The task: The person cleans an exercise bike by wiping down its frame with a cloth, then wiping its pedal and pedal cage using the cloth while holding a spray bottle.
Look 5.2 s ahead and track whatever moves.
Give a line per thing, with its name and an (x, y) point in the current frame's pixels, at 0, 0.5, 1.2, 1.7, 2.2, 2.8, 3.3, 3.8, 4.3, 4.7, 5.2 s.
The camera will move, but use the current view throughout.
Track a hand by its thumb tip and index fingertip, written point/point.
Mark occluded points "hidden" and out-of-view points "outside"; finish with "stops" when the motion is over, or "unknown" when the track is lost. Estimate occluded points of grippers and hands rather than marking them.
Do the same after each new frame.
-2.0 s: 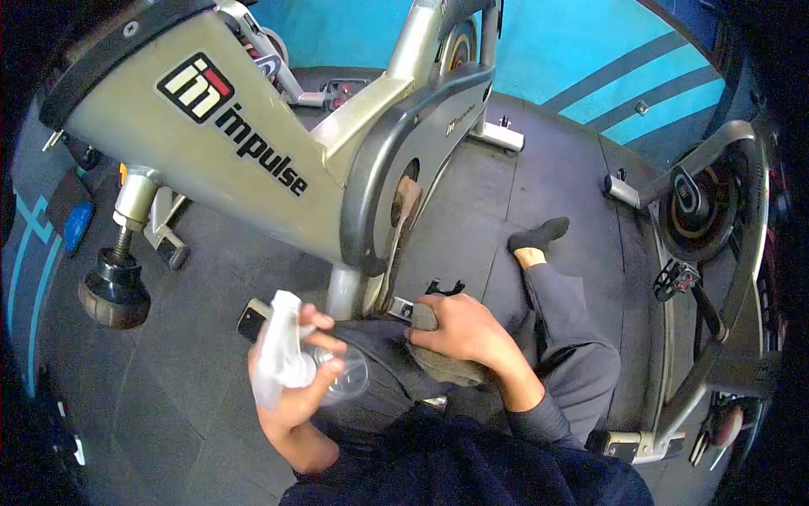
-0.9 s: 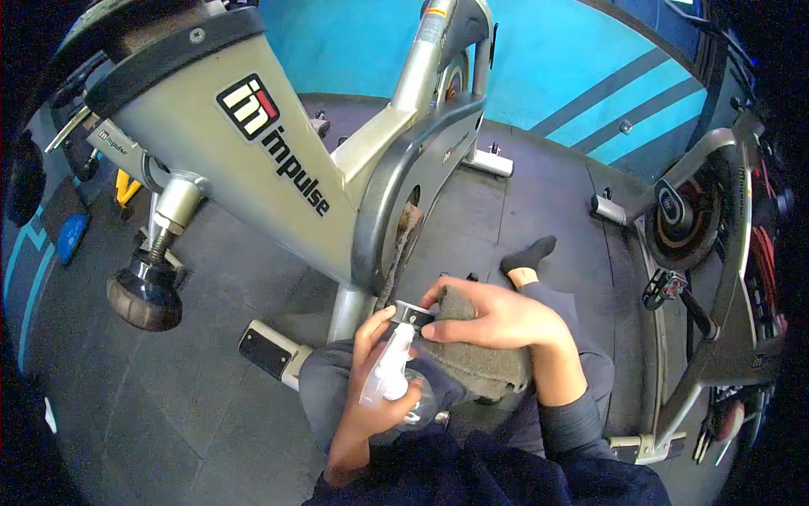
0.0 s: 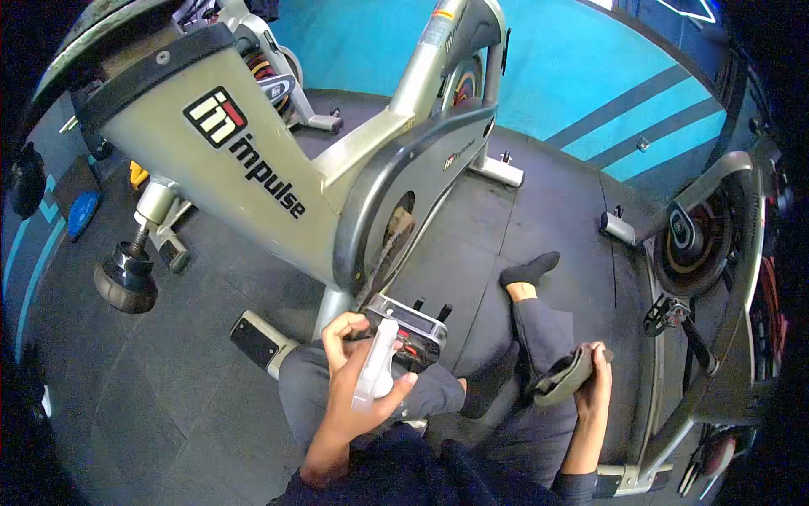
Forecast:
clear spray bottle with white trigger: (382, 382) (367, 412) (442, 442) (454, 446) (433, 438) (362, 412) (351, 399) (345, 389) (341, 384) (328, 388) (338, 391)
olive-gray cleaning cloth: (564, 377) (532, 368) (514, 405) (511, 414) (494, 415) (487, 415) (487, 410) (491, 380) (493, 350) (400, 317) (444, 327)
left hand: (411, 378)/(391, 342) (400, 427)/(389, 358) (469, 447)/(492, 412) (477, 451)/(497, 423) (454, 441)/(479, 408) (388, 401)/(381, 347) (384, 355)/(367, 300) (378, 350)/(358, 294) (372, 350)/(351, 290) (346, 356)/(354, 306) (353, 358)/(361, 304)
right hand: (603, 344)/(590, 346) (575, 349)/(558, 337) (552, 392)/(536, 365) (536, 388)/(524, 370) (494, 431)/(489, 387) (488, 401)/(490, 380) (493, 395)/(493, 372) (497, 366)/(496, 346) (485, 340)/(484, 314) (404, 333)/(382, 308) (451, 346)/(411, 318)

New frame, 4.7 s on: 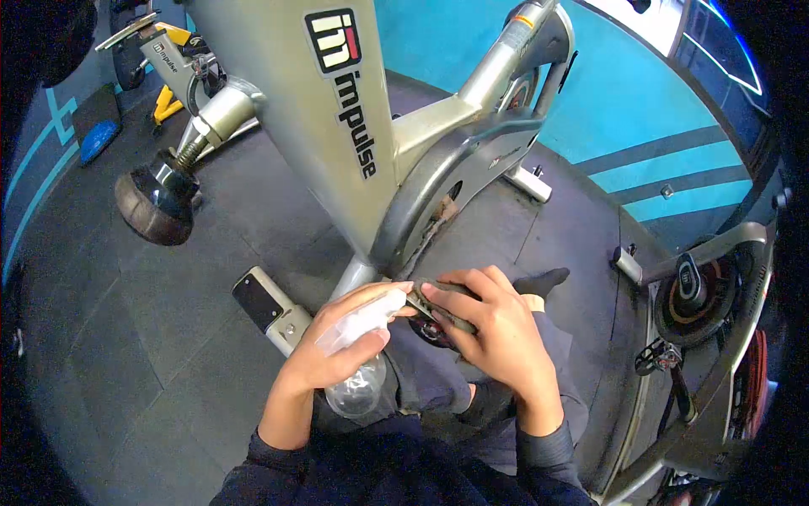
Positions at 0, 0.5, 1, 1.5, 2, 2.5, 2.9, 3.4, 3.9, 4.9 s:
clear spray bottle with white trigger: (358, 367) (367, 371) (367, 374) (369, 376) (369, 381) (373, 382) (386, 380) stops
olive-gray cleaning cloth: (449, 304) (490, 322) (487, 319) (480, 325) (457, 313) (459, 298) (429, 296) (420, 288) (424, 288) (437, 281)
left hand: (386, 335)/(401, 284) (390, 339)/(410, 284) (393, 338)/(408, 284) (388, 347)/(401, 292) (388, 348)/(402, 293) (392, 350)/(405, 293) (401, 359)/(417, 315) stops
right hand: (448, 321)/(434, 291) (490, 342)/(460, 307) (495, 337)/(463, 315) (493, 344)/(459, 327) (467, 337)/(441, 318) (471, 317)/(444, 286) (443, 295)/(412, 277) (431, 310)/(406, 286) (433, 312)/(411, 286) (437, 311)/(418, 282)

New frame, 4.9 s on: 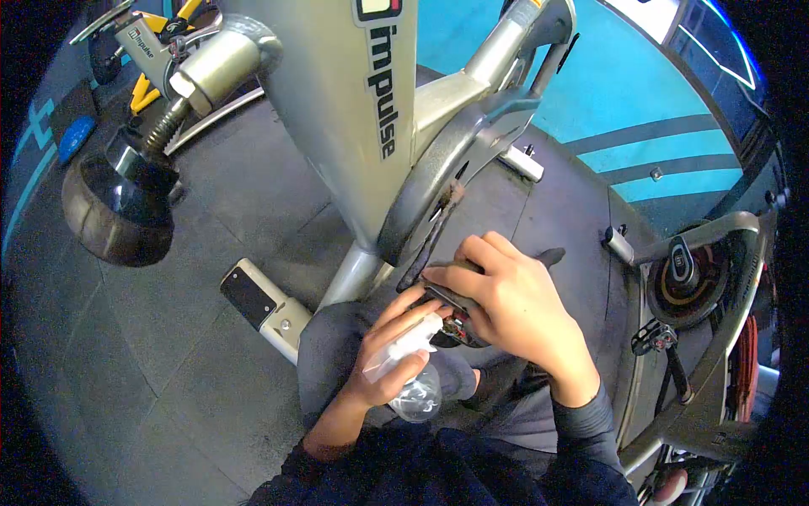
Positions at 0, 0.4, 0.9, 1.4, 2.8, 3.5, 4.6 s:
olive-gray cleaning cloth: (460, 273) (451, 278) (490, 314) (466, 297) (495, 337) (517, 334) (480, 304)
right hand: (461, 306)/(441, 274) (461, 304)/(439, 277) (505, 340)/(475, 309) (480, 320)/(450, 287) (499, 355)/(481, 317) (512, 353)/(493, 321) (484, 326)/(467, 299)

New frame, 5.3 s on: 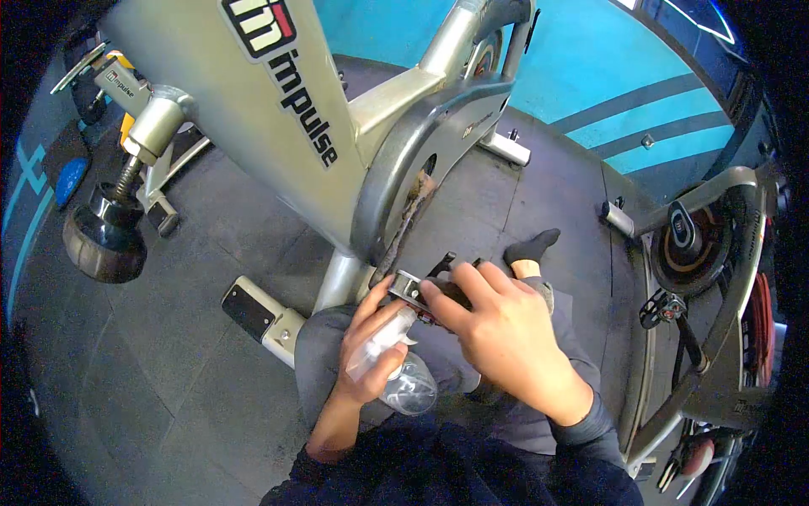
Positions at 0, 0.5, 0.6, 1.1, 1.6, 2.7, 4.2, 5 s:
olive-gray cleaning cloth: (453, 295) (496, 291) (499, 290) (458, 308) (481, 323) (462, 302) (466, 299) (483, 318)
right hand: (455, 316)/(445, 294) (440, 315)/(422, 288) (439, 316)/(420, 292) (456, 331)/(440, 312) (480, 344)/(458, 323) (469, 324)/(443, 296) (469, 323)/(458, 308) (483, 337)/(463, 310)

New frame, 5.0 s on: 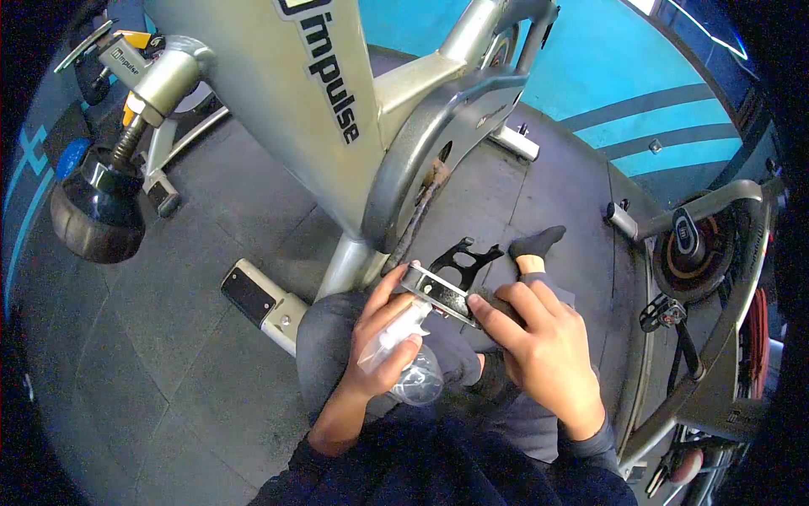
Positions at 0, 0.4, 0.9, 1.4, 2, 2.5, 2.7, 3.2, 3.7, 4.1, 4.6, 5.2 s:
olive-gray cleaning cloth: (501, 311) (462, 286) (427, 274) (423, 263) (450, 266) (480, 240) (409, 273) (449, 253) (410, 268) (436, 258) (455, 234) (434, 240)
metal bike pedal with black toe cage: (445, 290) (435, 287) (428, 289) (422, 291) (440, 297) (439, 304) (439, 306) (442, 295) (446, 308) (444, 297) (447, 308) (441, 293)
right hand: (499, 331)/(480, 302) (467, 312)/(449, 281) (439, 306)/(423, 286) (429, 287)/(416, 270) (432, 261)/(415, 246) (417, 289)/(400, 272) (415, 287)/(396, 268) (414, 249)/(406, 239) (415, 277)/(397, 262) (399, 265)/(394, 255) (415, 276)/(396, 263) (413, 242)/(407, 230)

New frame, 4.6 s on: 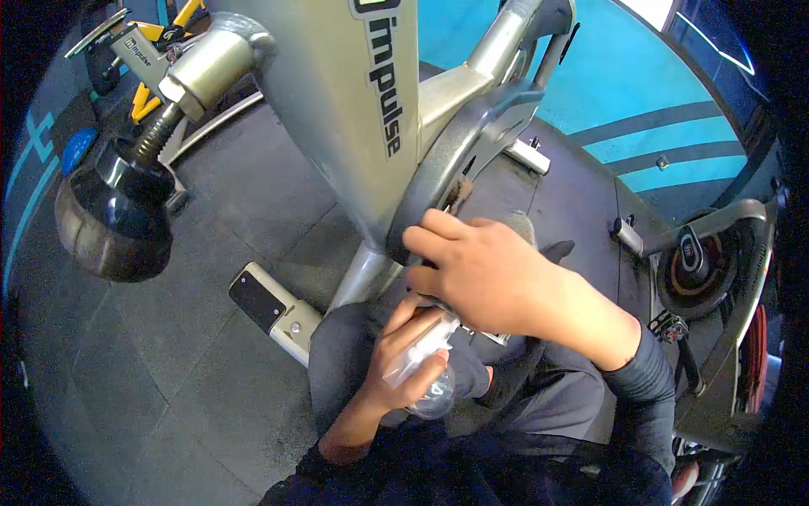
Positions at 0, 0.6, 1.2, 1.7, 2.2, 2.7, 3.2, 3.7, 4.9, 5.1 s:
olive-gray cleaning cloth: (487, 253) (469, 259) (437, 299) (467, 284) (458, 298) (500, 249) (465, 290) (493, 248) (504, 333) (511, 323)
metal bike pedal with black toe cage: (474, 325) (470, 311) (477, 328) (469, 319) (468, 323) (464, 319) (471, 322) hidden (466, 308) (460, 302)
right hand: (445, 293)/(427, 279) (448, 261)/(442, 247) (443, 298)/(424, 284) (465, 303)/(455, 289) (450, 307)/(444, 292) (465, 313)/(455, 299) (455, 306)/(444, 292) (453, 318)/(443, 307) (503, 363)/(487, 325) (483, 353)/(465, 312)

